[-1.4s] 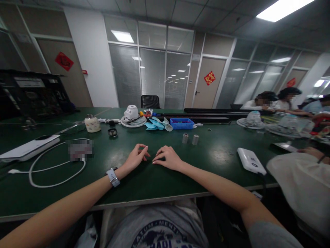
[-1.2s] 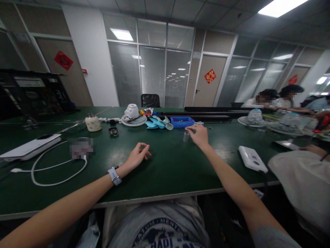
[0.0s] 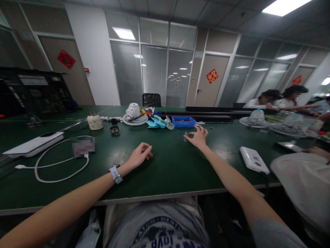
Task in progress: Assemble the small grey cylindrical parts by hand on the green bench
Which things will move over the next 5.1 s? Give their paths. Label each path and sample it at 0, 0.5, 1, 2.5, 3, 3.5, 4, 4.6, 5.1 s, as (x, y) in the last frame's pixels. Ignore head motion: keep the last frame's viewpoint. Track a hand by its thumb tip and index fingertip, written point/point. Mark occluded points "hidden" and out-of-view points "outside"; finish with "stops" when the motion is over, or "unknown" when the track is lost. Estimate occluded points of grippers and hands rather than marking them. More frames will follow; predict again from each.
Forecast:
small grey metal cylinder: (186, 138) (160, 154) (160, 156) (188, 136) stops
small grey metal cylinder: (197, 138) (197, 138) (197, 138) (197, 138) (197, 138) (197, 138) (198, 135) (199, 133) (156, 159)
left hand: (152, 147)/(150, 149) (162, 151)/(160, 144) (163, 150)/(161, 144) (149, 144)/(149, 144) (145, 145)/(147, 146) (146, 146)/(149, 147) (147, 147)/(150, 148) (148, 147)/(151, 148) (158, 151)/(157, 144)
right hand: (184, 135)/(188, 136) (159, 159)/(160, 153) (159, 160)/(160, 153) (187, 137)/(191, 130) (153, 160)/(152, 157) (177, 137)/(175, 135) (190, 132)/(187, 129) (194, 135)/(198, 128) (151, 169)/(153, 146)

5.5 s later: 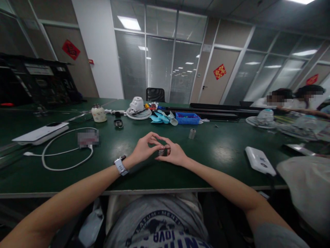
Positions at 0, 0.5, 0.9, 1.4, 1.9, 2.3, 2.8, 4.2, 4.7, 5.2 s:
small grey metal cylinder: (192, 134) (192, 134) (192, 134) (192, 134) (192, 134) (192, 134) (192, 134) (163, 150) (167, 150) (194, 132)
small grey metal cylinder: (162, 152) (170, 149) (199, 128) (201, 136) stops
left hand: (163, 146)/(160, 138) (159, 152)/(157, 145) (156, 142)/(155, 143) (151, 139)/(152, 139) (147, 140)/(151, 140) (148, 140)/(151, 141) (148, 141)/(151, 141) (165, 145)/(162, 137) (157, 153)/(156, 146) (158, 154)/(158, 146)
right hand: (157, 159)/(159, 137) (165, 156)/(164, 140) (194, 131)/(197, 122) (196, 131)/(202, 119) (158, 153)/(156, 152) (199, 127)/(197, 122) (205, 130)/(204, 126) (161, 154)/(163, 147) (166, 152)/(171, 146) (192, 130)/(197, 131)

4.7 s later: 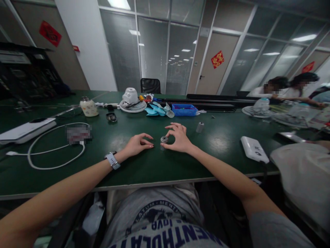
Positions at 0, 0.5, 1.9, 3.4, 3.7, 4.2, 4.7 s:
small grey metal cylinder: (163, 143) (190, 123) stops
small grey metal cylinder: (200, 127) (200, 127) (200, 127) (160, 142) (161, 142) (203, 120) (202, 123)
left hand: (153, 147)/(152, 140) (154, 147)/(154, 139) (148, 132)/(146, 134) (162, 136)/(157, 129) (153, 135)/(147, 129) (156, 145)/(153, 138) (152, 134)/(152, 136)
right hand: (162, 145)/(167, 139) (188, 122)/(193, 123) (193, 118)/(191, 118) (156, 147)/(154, 131) (156, 145)/(156, 129) (197, 119)/(202, 113) (188, 119)/(192, 112)

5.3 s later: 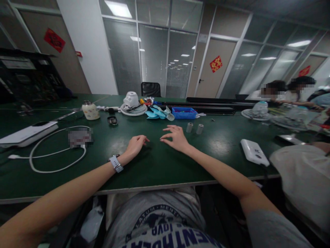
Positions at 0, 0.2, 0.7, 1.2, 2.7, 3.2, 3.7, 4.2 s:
small grey metal cylinder: (189, 127) (189, 127) (189, 127) (189, 127) (162, 142) (184, 125) (185, 126) (187, 126)
left hand: (146, 136)/(149, 142) (145, 137)/(149, 142) (147, 135)/(148, 141) (148, 135)/(149, 142) (155, 146)/(152, 141) (156, 148)/(155, 141) (151, 136)/(150, 137) (150, 136)/(149, 137)
right hand: (164, 139)/(163, 138) (194, 119)/(193, 120) (201, 122)/(204, 123) (188, 127)/(193, 126) (161, 148)/(165, 142) (181, 126)/(184, 126) (179, 126)/(182, 119) (153, 150)/(151, 148)

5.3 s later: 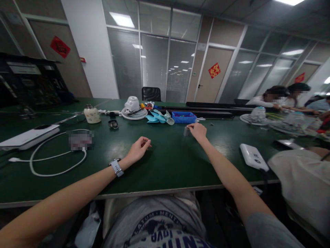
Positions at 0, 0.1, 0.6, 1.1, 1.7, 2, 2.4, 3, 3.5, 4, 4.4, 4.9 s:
small grey metal cylinder: hidden hidden (199, 132) (162, 147) (159, 150) (160, 150) (160, 150) (198, 128) (197, 130) stops
left hand: (151, 141)/(150, 142) (151, 141)/(150, 142) (152, 142)/(150, 143) (158, 146)/(155, 139) (161, 144)/(158, 139) (161, 145)/(159, 135) (156, 140)/(151, 136) (157, 151)/(155, 145) (147, 141)/(151, 143) (146, 144)/(146, 152) (147, 144)/(144, 152) (146, 145)/(143, 151)
right hand: (189, 126)/(188, 126) (190, 125)/(189, 125) (197, 133)/(201, 129) (160, 152)/(160, 144) (158, 155)/(162, 149) (158, 156)/(163, 150) (157, 156)/(164, 150) (193, 128)/(199, 128) (188, 128)/(193, 122) (156, 152)/(155, 150) (186, 127)/(186, 127) (200, 127)/(201, 127)

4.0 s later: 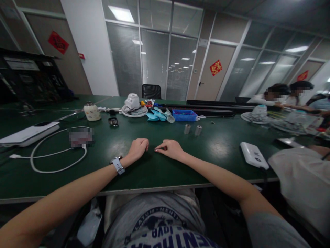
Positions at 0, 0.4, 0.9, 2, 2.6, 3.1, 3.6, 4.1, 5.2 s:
small grey metal cylinder: (187, 129) (187, 129) (187, 129) (185, 130) (160, 148) (163, 145) (184, 128) stops
left hand: (147, 141)/(146, 150) (147, 141)/(145, 150) (147, 142)/(143, 149) (148, 143)/(144, 149) (160, 145)/(159, 140) (157, 150)/(153, 143) (157, 152)/(155, 144) (151, 140)/(149, 139) (152, 141)/(150, 139)
right hand: (156, 150)/(156, 148) (187, 125)/(187, 125) (201, 125)/(201, 125) (182, 130)/(187, 128) (157, 152)/(161, 144) (161, 147)/(166, 141) (183, 126)/(188, 127) (156, 148)/(156, 145) (188, 122)/(187, 123)

